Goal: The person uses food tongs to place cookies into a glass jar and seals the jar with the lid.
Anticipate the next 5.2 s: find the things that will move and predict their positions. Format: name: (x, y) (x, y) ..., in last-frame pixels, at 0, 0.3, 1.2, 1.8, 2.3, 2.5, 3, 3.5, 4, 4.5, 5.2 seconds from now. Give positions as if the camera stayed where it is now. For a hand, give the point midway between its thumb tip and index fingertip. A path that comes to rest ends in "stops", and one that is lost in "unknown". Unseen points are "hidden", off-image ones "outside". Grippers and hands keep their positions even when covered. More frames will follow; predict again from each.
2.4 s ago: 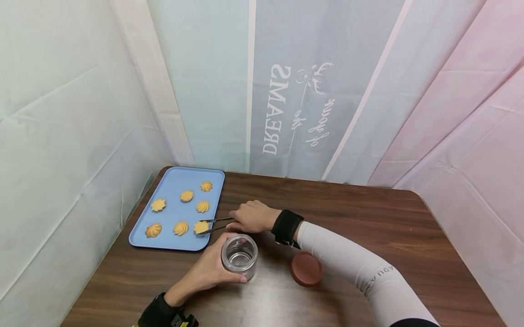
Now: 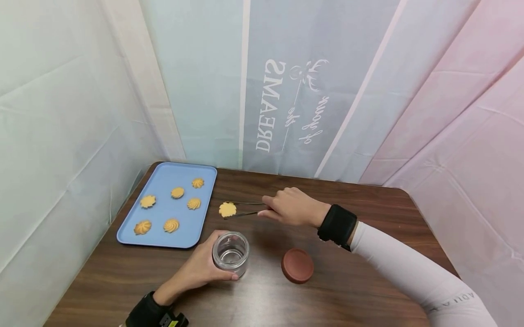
metal food tongs: (248, 208) (252, 212) (257, 230) (258, 239) (257, 242) (256, 239) (255, 233) (253, 226) (250, 216) (248, 207) (239, 199)
flat flower-shaped cookie: (228, 210) (230, 213) (235, 233) (236, 241) (234, 245) (233, 249) (232, 259) stops
right hand: (271, 217) (276, 219) (285, 236) (286, 245) (284, 248) (283, 245) (280, 241) (279, 233) (275, 224) (271, 215) (259, 208)

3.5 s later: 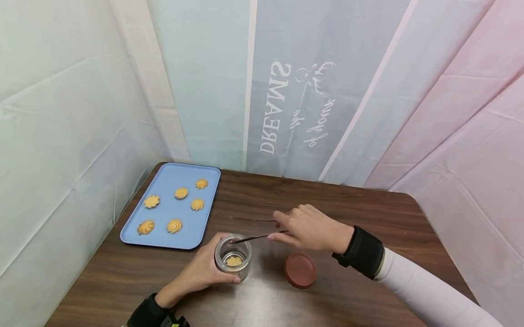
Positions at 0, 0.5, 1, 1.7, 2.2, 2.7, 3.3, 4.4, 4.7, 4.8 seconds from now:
metal food tongs: (256, 229) (254, 219) (251, 209) (243, 201) (235, 198) (230, 199) (222, 200) (211, 203) stops
right hand: (282, 237) (278, 227) (275, 218) (262, 210) (255, 208) (248, 207) (239, 208) (227, 210) stops

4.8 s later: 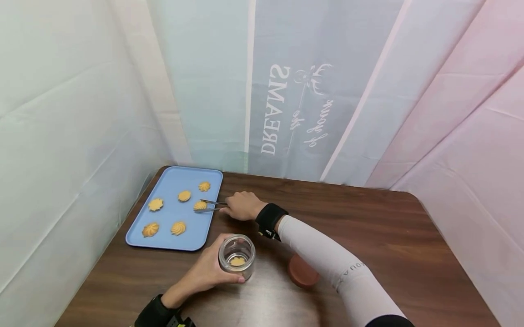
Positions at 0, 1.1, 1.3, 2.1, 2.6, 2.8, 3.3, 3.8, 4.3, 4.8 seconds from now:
metal food tongs: (213, 206) (215, 206) (215, 206) (215, 209) (215, 209) (214, 209) (215, 208) (216, 206) (223, 204) (229, 210)
round swirled cookie: (201, 206) (203, 206) (203, 206) (204, 209) (203, 211) (204, 210) (204, 209) (203, 207) (208, 205) (213, 211)
right hand: (229, 213) (232, 213) (232, 213) (232, 215) (231, 215) (231, 215) (232, 214) (233, 214) (241, 212) (250, 217)

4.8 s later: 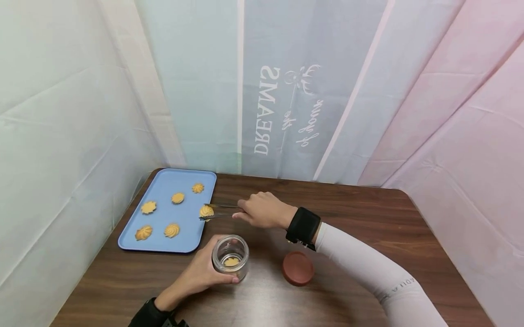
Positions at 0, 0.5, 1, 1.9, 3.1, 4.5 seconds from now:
metal food tongs: (223, 211) (232, 216) (242, 230) (250, 243) (247, 212) (224, 191)
round swirled cookie: (206, 212) (213, 217) (222, 231) (225, 256) stops
right hand: (244, 217) (256, 225) (268, 238) (277, 251) (269, 222) (243, 200)

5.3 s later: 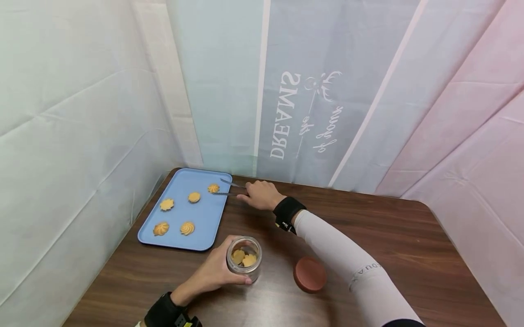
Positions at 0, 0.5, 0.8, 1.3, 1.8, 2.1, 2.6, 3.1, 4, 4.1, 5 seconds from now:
metal food tongs: (231, 189) (225, 189) (224, 190) (222, 190) (221, 190) (222, 189) (224, 191) (228, 194) (237, 199) (239, 201) (248, 213)
ridged star-shaped cookie: (214, 188) (214, 188) (214, 188) (214, 188) (213, 187) (213, 188) (214, 189) (215, 191) (223, 196) (224, 197) (230, 210)
right hand: (247, 198) (242, 198) (240, 198) (236, 199) (235, 199) (236, 199) (239, 201) (242, 204) (253, 209) (254, 210) (271, 225)

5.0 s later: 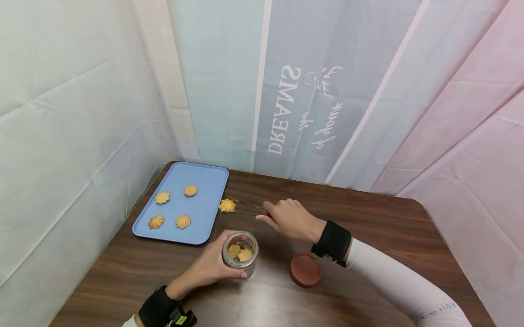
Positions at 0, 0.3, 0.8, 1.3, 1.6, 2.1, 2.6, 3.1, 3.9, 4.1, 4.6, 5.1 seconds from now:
metal food tongs: (246, 208) (251, 218) (259, 236) (264, 246) (264, 244) (264, 241) (263, 234) (259, 227) (245, 215) (242, 213) (232, 212) (220, 215)
ridged star-shaped cookie: (228, 205) (231, 215) (237, 234) (241, 244) hidden hidden hidden hidden hidden hidden hidden hidden
right hand: (268, 221) (275, 230) (287, 249) (291, 259) (288, 256) (288, 254) (285, 246) (280, 238) (265, 226) (261, 224) (251, 222) (238, 223)

